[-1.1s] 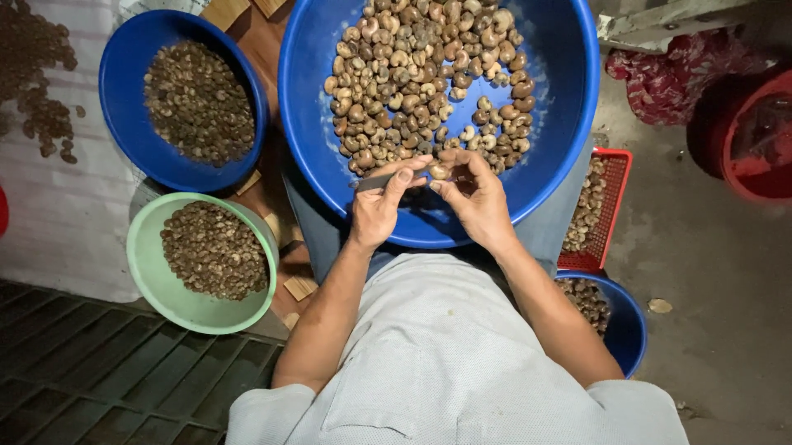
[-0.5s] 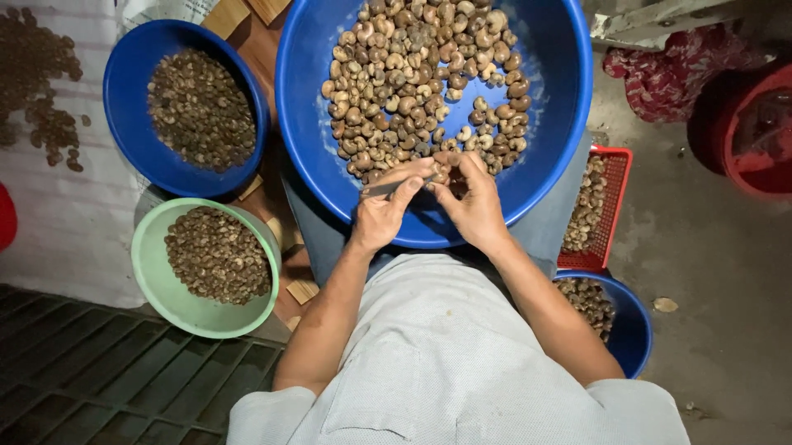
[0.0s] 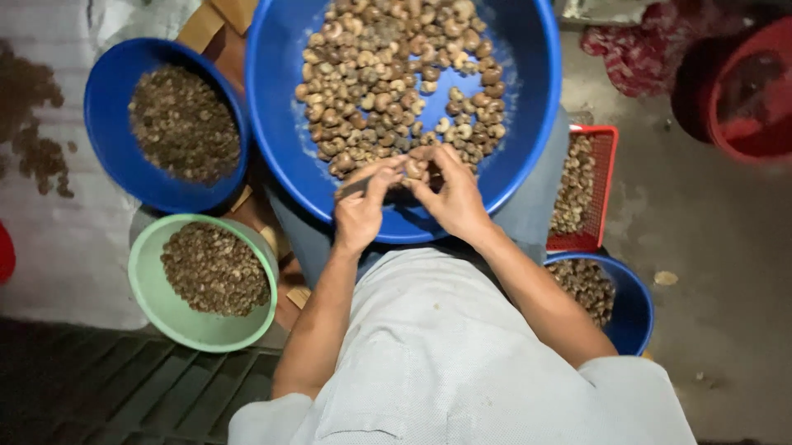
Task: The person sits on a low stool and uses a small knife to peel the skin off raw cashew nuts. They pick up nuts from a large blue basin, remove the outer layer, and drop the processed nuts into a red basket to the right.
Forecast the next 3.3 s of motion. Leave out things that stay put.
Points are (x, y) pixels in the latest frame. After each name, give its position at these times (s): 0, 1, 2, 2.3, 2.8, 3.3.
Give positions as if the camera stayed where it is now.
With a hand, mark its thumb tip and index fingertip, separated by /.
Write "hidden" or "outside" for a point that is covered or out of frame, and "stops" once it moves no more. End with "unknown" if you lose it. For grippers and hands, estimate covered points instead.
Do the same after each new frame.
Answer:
small dark knife: (365, 184) (362, 183) (351, 177) (351, 178) (346, 179) (329, 181)
left hand: (388, 172)/(397, 165) (368, 166)/(386, 167) (372, 167)/(378, 149) (374, 170)/(380, 152) (367, 167)/(375, 153) (339, 169)/(347, 144)
right hand: (412, 180)/(414, 155) (580, 266)/(597, 268) (442, 180)/(436, 174) (439, 186)/(434, 174) (418, 173)/(426, 171) (398, 105)/(372, 72)

